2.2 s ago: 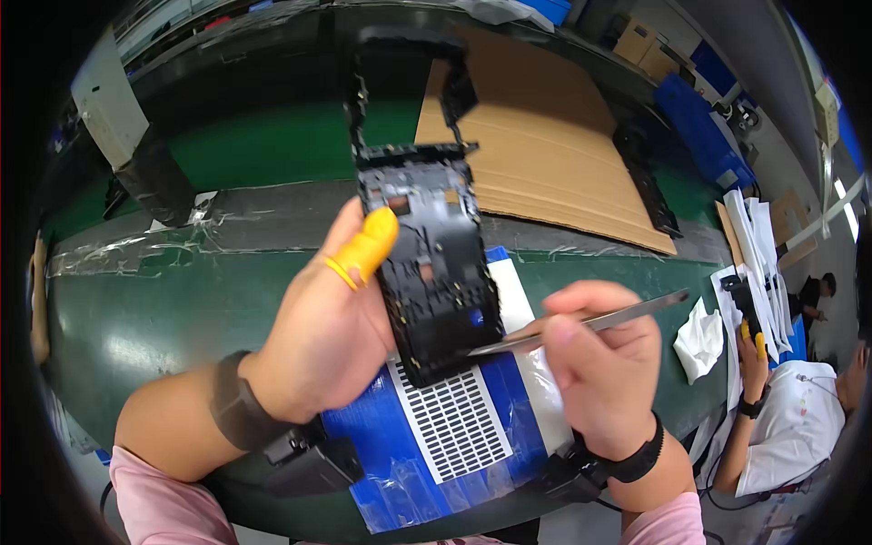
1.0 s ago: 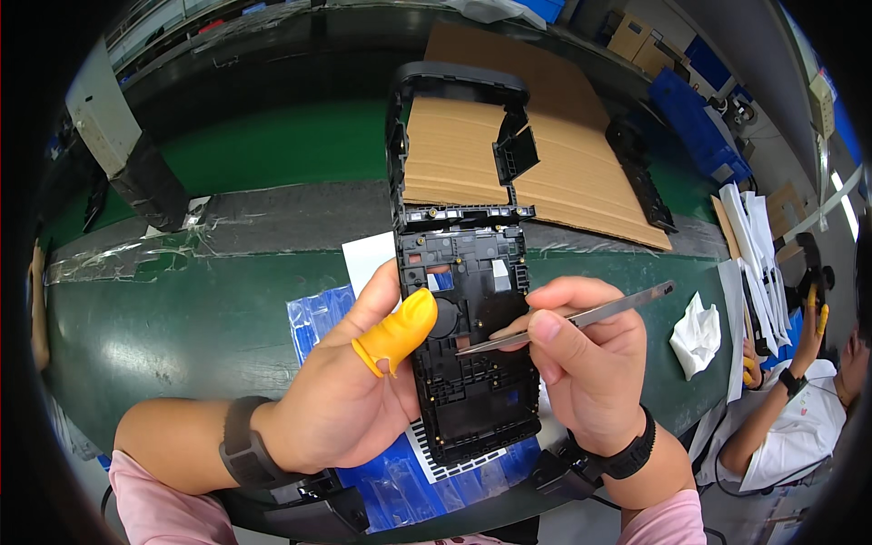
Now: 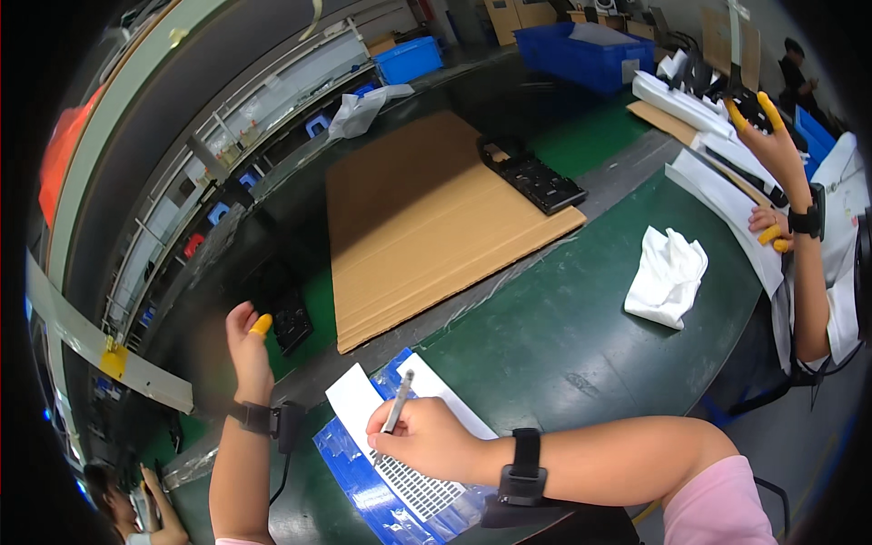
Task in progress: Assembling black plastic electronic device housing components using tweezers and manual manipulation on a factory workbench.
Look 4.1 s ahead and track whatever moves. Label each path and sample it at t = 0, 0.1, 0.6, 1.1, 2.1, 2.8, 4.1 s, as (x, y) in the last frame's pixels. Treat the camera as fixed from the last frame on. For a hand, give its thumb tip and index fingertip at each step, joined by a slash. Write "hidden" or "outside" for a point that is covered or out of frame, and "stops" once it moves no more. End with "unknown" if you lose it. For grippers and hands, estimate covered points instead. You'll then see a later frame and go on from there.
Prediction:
metal tweezers: (396, 409) (393, 405) (400, 393) (408, 382) (389, 411) (398, 396) (388, 404)
black plastic housing: (534, 176) (534, 176) (522, 180) (298, 301) (330, 349) (337, 373) (295, 352)
left hand: (253, 329)/(248, 305) (298, 294)/(299, 263) (502, 172)/(501, 185) (260, 303)/(274, 288) (314, 368)/(317, 336) (310, 393)/(322, 357) (322, 389)/(282, 338)
right hand: (371, 435)/(372, 434) (373, 430)/(378, 430) (371, 406)/(377, 410) (380, 409)/(380, 405) (379, 429)/(375, 417) (387, 399)/(387, 380) (381, 410)/(376, 389)

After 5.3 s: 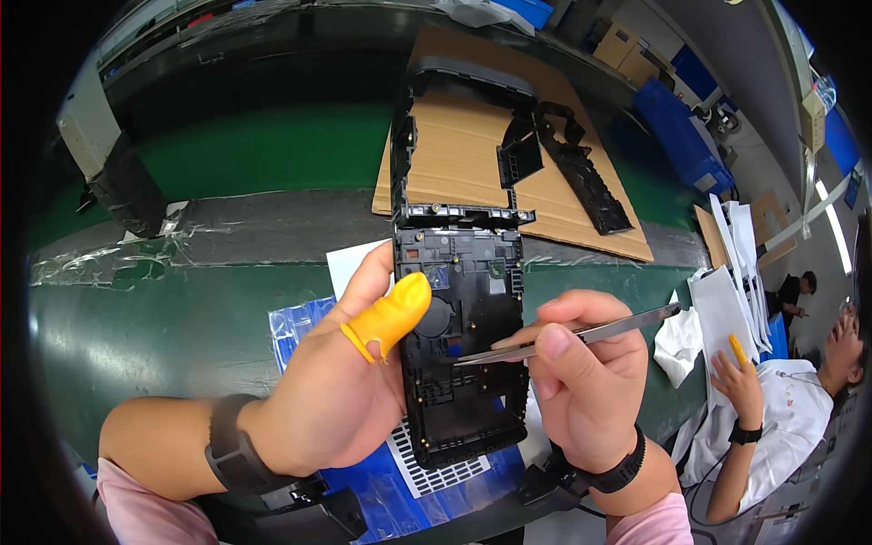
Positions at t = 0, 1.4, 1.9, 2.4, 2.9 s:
metal tweezers: (570, 339) (570, 331) (495, 351) (466, 313) (484, 292)
black plastic housing: (461, 272) (455, 274) (293, 138) hidden hidden
left hand: (413, 262)/(448, 238) (413, 276)/(446, 241) (236, 114)/(246, 107) (240, 203)/(253, 194) (234, 221)/(238, 209)
right hand: (550, 339)/(549, 307) (555, 326)/(550, 301) (447, 375)/(437, 360) (441, 327)/(437, 334) (461, 297)/(453, 300)

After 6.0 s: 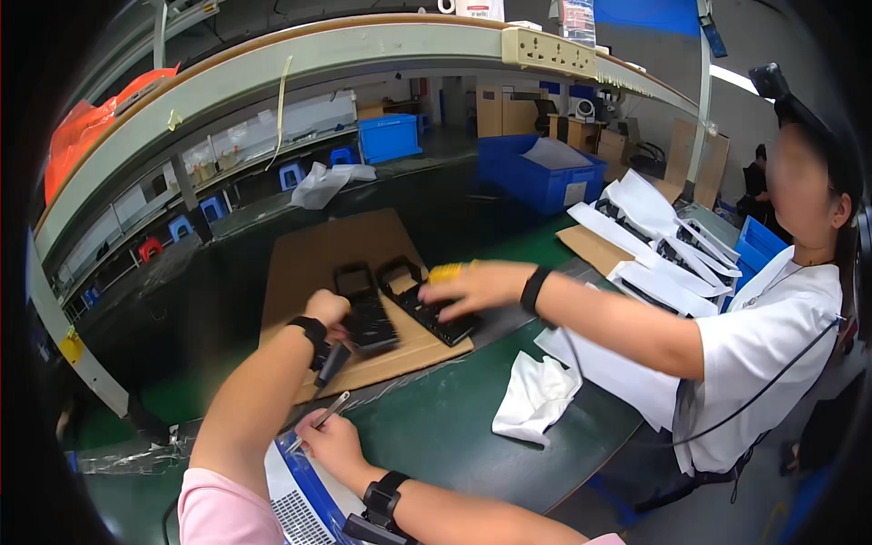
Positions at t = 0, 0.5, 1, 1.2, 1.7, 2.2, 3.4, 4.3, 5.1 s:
metal tweezers: (319, 421) (332, 409) (455, 337) (442, 348) (468, 318) (303, 420) (312, 461) (306, 449) (306, 450)
black plastic housing: (364, 311) (220, 372) (250, 364) (271, 361) (166, 464) (200, 443) (251, 416) (278, 429) (279, 428)
brown cardboard sheet: (352, 297) (352, 297) (338, 302) (348, 297) (351, 300) (275, 365) stops
left hand: (339, 317)/(340, 325) (205, 359)/(215, 359) (239, 359)/(254, 357) (258, 356)/(274, 354) (154, 458)/(168, 454) (201, 448)/(202, 438) (241, 423)/(248, 409) (260, 444)/(270, 425) (272, 467)/(267, 426)
right hand: (294, 433)/(296, 436) (315, 405)/(317, 400) (439, 337)/(460, 322) (431, 343)/(442, 327) (458, 317)/(472, 296) (289, 425)/(296, 414) (302, 473)/(302, 461) (303, 458)/(301, 437) (300, 460)/(299, 440)

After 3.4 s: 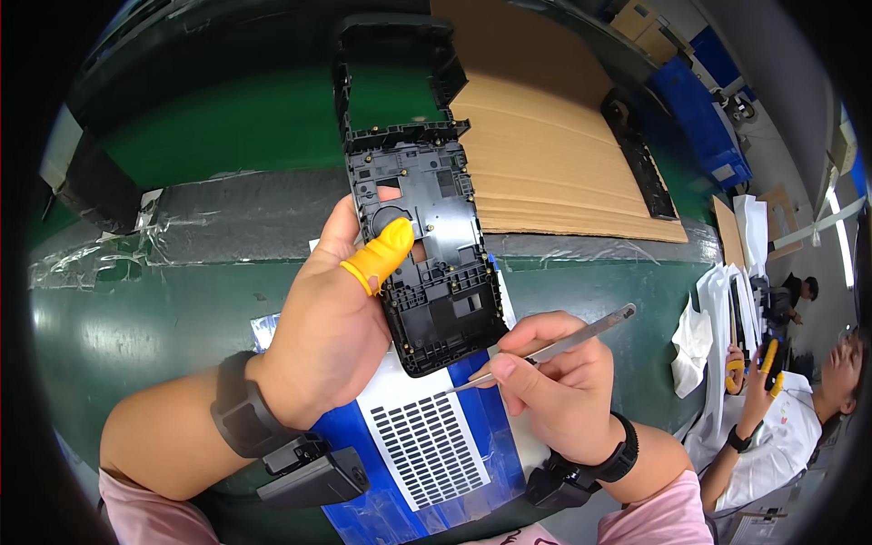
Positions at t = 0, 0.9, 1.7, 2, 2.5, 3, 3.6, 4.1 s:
metal tweezers: (545, 352) (594, 345) (597, 348) (635, 376) (553, 365) (604, 371) (605, 349) (595, 350)
black plastic housing: (416, 204) (471, 257) (474, 253) (434, 213) (423, 194) (434, 210) (485, 274) (483, 275)
left hand: (398, 217)/(409, 185) (458, 295)/(467, 244) (481, 361)/(467, 246) (462, 343)/(432, 203) (427, 257)/(414, 174) (410, 238)/(423, 186) (473, 341)/(471, 249) (476, 349)/(470, 251)
right hand: (502, 365)/(507, 338) (570, 357)/(581, 314) (564, 361)/(576, 319) (579, 390)/(575, 378) (512, 376)/(517, 350) (586, 370)/(594, 334) (590, 343)/(600, 311) (574, 346)/(584, 310)

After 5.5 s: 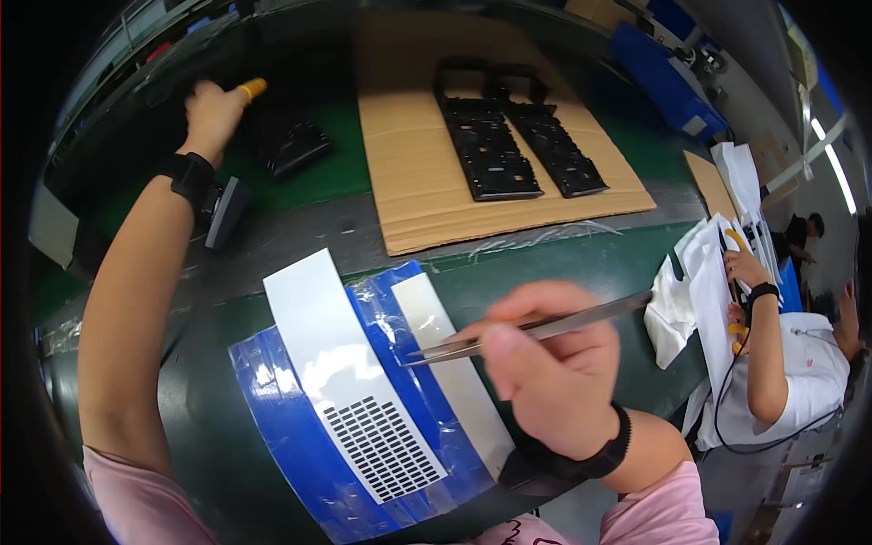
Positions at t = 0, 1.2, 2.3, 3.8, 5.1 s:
metal tweezers: (531, 331) (474, 352) (498, 337) (472, 359) (508, 336)
black plastic housing: (482, 134) (337, 223) (391, 269) (330, 220) (394, 285)
left hand: (251, 83)/(239, 87) (318, 238)/(346, 205) (369, 310)/(385, 258) (337, 271)/(335, 189) (372, 328)/(387, 266)
right hand: (497, 339)/(499, 304) (430, 371)/(430, 348) (472, 350)/(472, 316) (430, 374)/(428, 352) (487, 333)/(496, 305)

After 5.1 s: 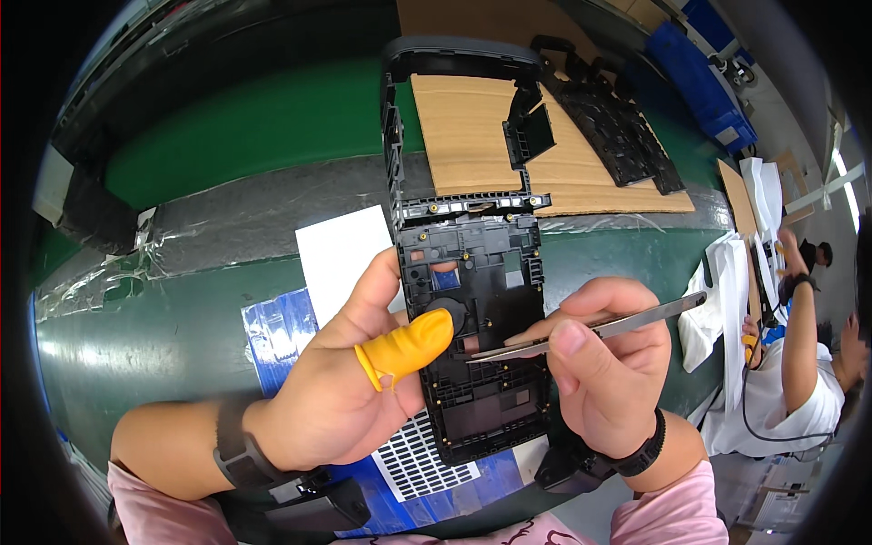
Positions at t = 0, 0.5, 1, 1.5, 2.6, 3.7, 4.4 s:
metal tweezers: (589, 334) (584, 334) (584, 330) (587, 331) (544, 317) (572, 342) (578, 335)
black plastic housing: (473, 266) (472, 267) (471, 261) (468, 263) hidden (167, 122) (167, 122)
black plastic housing: (597, 117) (597, 117) (597, 117) (597, 117) (559, 59) (425, 219) (449, 253)
left hand: (433, 316)/(444, 239) (436, 318)/(449, 242) (446, 325)/(448, 237) (464, 369)/(450, 259) (504, 37)/(499, 41) (391, 240)/(418, 198) (419, 292)/(436, 240)
right hand: (568, 329)/(575, 297) (556, 340)/(563, 298) (558, 341)/(558, 297) (541, 340)/(547, 300) (500, 334)/(500, 314) (529, 353)/(533, 314) (538, 351)/(541, 306)

